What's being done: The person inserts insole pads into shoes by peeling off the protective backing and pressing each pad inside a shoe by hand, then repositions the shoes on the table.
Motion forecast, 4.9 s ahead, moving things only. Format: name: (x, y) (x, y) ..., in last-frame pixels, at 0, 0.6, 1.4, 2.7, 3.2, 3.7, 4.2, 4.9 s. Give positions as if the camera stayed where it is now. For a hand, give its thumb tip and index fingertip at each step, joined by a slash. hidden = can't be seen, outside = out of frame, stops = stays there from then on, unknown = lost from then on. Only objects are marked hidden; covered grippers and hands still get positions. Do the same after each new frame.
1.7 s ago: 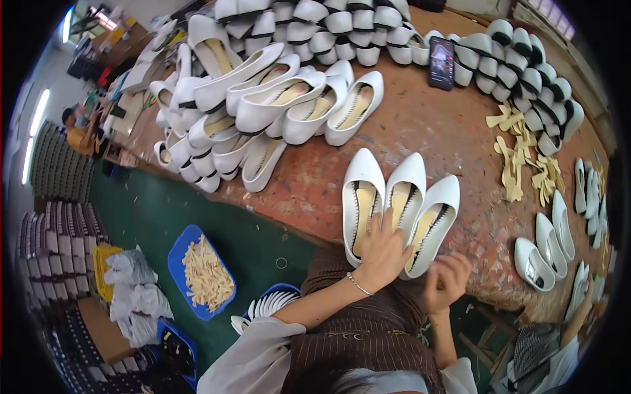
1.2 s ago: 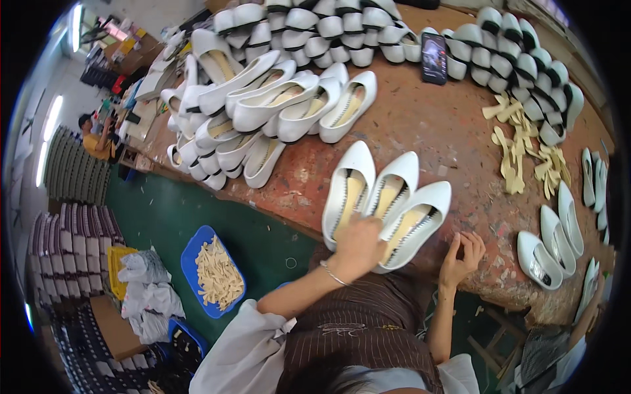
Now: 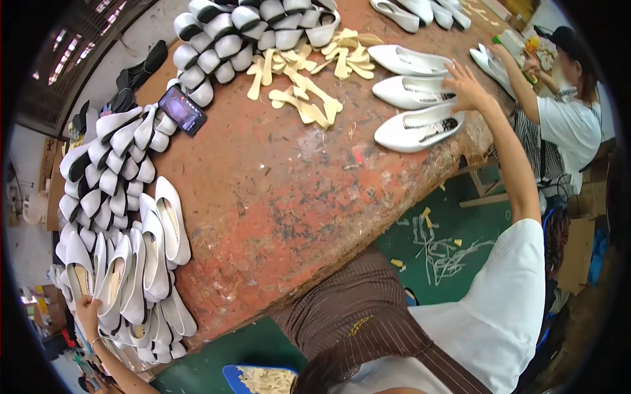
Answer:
bunch of three white flat shoes: (81, 264) (83, 270) (84, 278) stops
bunch of three white flat shoes: (414, 94) (410, 90) (249, 240) (248, 261) stops
beige insole pad: hidden hidden hidden (258, 265) (249, 279) (259, 289) (262, 263) (271, 254)
left hand: (95, 304)/(92, 304) (97, 293)/(86, 285) (235, 282)/(239, 271) (296, 280)/(263, 257) (281, 282)/(275, 266) (296, 304)/(294, 304) (290, 287)/(291, 281) (291, 274)/(292, 272)
right hand: (456, 112)/(446, 87) (451, 99)/(452, 93) (277, 275)/(284, 269) (286, 229)/(284, 225) (277, 244)/(278, 239) (286, 245)/(280, 245) (276, 234)/(261, 222) (266, 227)/(264, 222)

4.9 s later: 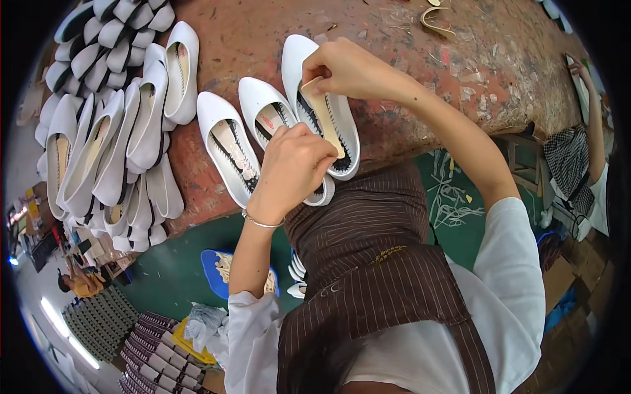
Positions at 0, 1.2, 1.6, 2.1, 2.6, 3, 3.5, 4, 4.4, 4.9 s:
beige insole pad: (426, 21) (426, 21) (426, 21) (426, 21) (426, 21) (357, 72) (316, 121) (313, 113) (307, 124) (315, 180)
left hand: (328, 158)/(330, 155) (346, 164)/(333, 164) (356, 162)/(339, 160) (370, 178)/(343, 153) (356, 174)/(350, 164) (371, 161)/(336, 110) (303, 148)/(312, 139) (288, 149)/(307, 129) (298, 151)/(282, 126) (322, 200)/(316, 179)
right hand: (315, 89)/(313, 83) (313, 98)/(314, 95) (326, 109)/(320, 99) (333, 125)/(328, 111) (412, 41)/(413, 36) (384, 92)/(385, 90) (330, 104)/(327, 84) (328, 84)/(326, 72) (315, 130)/(303, 123) (338, 181)/(305, 188)

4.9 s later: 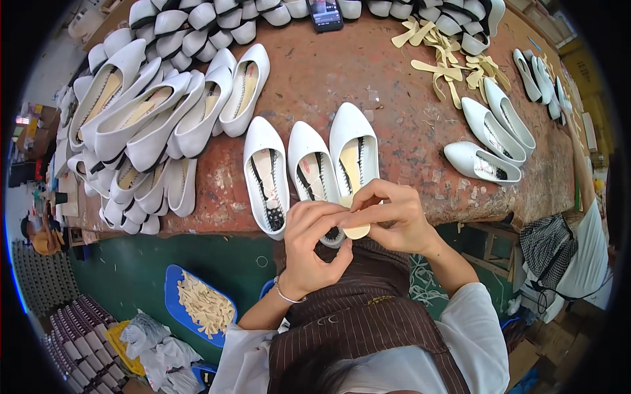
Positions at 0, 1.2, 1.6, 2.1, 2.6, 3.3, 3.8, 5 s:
beige insole pad: (353, 217) (317, 196) (318, 197) (314, 182) (319, 196) (318, 201) stops
beige insole pad: hidden hidden hidden hidden hidden hidden (441, 78) (258, 196)
left hand: (344, 238)/(347, 219) (320, 229)/(323, 222) (323, 229)/(322, 229) (323, 224)/(322, 228) (340, 242)/(328, 239) (348, 245)/(329, 232) (284, 213)/(268, 192) (266, 228)/(258, 218)
right hand: (364, 224)/(343, 221) (316, 175)/(305, 164) (318, 174)/(309, 168) (314, 171)/(306, 165) (314, 179)/(313, 172) (381, 110)/(378, 102) (452, 78)/(460, 67) (266, 170)/(262, 169)

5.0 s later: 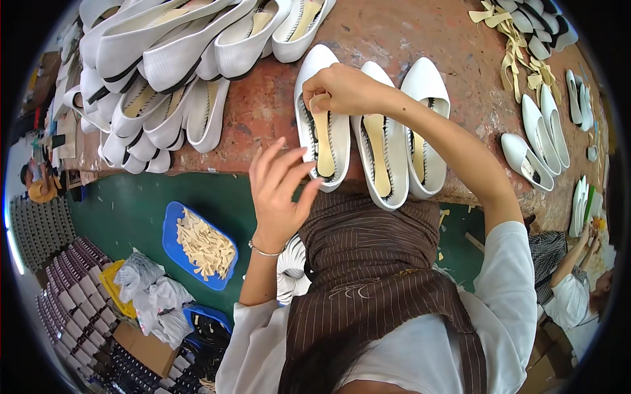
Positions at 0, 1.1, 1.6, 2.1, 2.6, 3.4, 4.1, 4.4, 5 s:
bunch of three white flat shoes: (379, 133) (379, 133) (379, 133) (376, 125) (376, 126) outside outside stops
beige insole pad: (419, 150) (419, 150) (419, 150) (419, 150) (419, 150) outside outside stops
beige insole pad: (379, 155) (379, 155) (379, 155) (379, 155) (379, 155) outside outside stops
beige insole pad: (322, 138) (332, 136) (362, 145) (362, 145) (362, 145) outside outside stops
left hand: (315, 176)/(307, 163) (346, 185)/(324, 168) (314, 169)/(314, 159) (318, 192)/(322, 160) (327, 166)/(310, 142) (284, 123)/(272, 107) (277, 121)/(271, 110) (282, 119)/(276, 107) (306, 126)/(295, 108)
right hand: (319, 107)/(312, 105) (320, 117)/(321, 110) (345, 149)/(348, 120) (354, 220)/(362, 176) (353, 208)/(370, 195) outside (510, 97)/(518, 83) (540, 178)/(550, 166) (546, 184)/(552, 185)

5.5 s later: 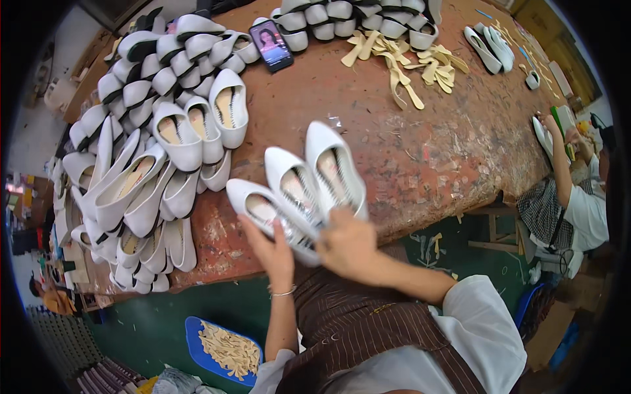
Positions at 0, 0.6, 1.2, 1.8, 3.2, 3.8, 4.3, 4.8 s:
bunch of three white flat shoes: (298, 195) (290, 222) (291, 217) stops
beige insole pad: hidden (403, 89) (372, 195) (355, 230) (327, 228) (327, 225) stops
beige insole pad: hidden hidden hidden hidden hidden hidden (389, 93) (356, 142)
left hand: (273, 224)/(242, 215) (252, 235)/(228, 222) (355, 236)/(345, 214) (342, 267)/(340, 262) (326, 260)/(327, 260) (324, 258)/(324, 261) (336, 263)/(328, 264) (335, 229)/(332, 216)
right hand: (324, 241)/(331, 241) (415, 97)/(422, 97) (363, 216)/(359, 204) (369, 208)/(363, 201) (331, 205)/(326, 202) (326, 207)/(324, 200) (362, 134)/(364, 134) (373, 151)/(370, 151)

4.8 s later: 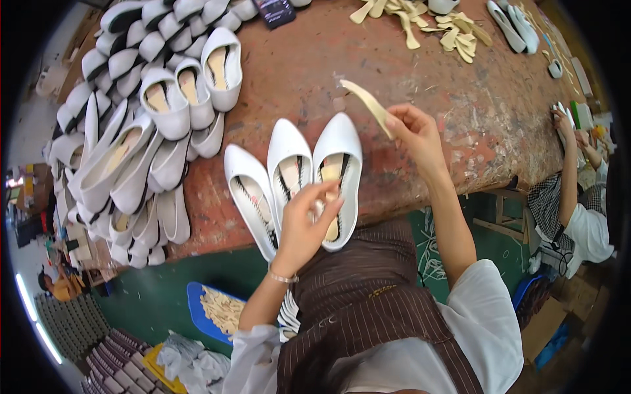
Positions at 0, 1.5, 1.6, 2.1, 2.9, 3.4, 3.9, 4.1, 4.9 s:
beige insole pad: (371, 104) (293, 207) (295, 207) (295, 200) (297, 199) (296, 197) (298, 204) stops
beige insole pad: hidden hidden hidden hidden (410, 29) (410, 29) (411, 29) (408, 37) (268, 218)
left hand: (340, 200)/(338, 185) (287, 243)/(290, 238) (288, 243)/(291, 238) (302, 231)/(301, 230) (302, 232)/(305, 235) (299, 231)/(303, 231) (288, 212)/(283, 210) (285, 211)/(280, 209) (276, 236)/(266, 216)
right hand: (389, 116)/(385, 116) (307, 178)/(298, 173) (297, 178)/(295, 170) (291, 174)/(291, 169) (296, 179)/(291, 172) (295, 181)/(295, 176) (414, 43)/(420, 44) (410, 50)/(418, 50) (290, 160)/(289, 157)

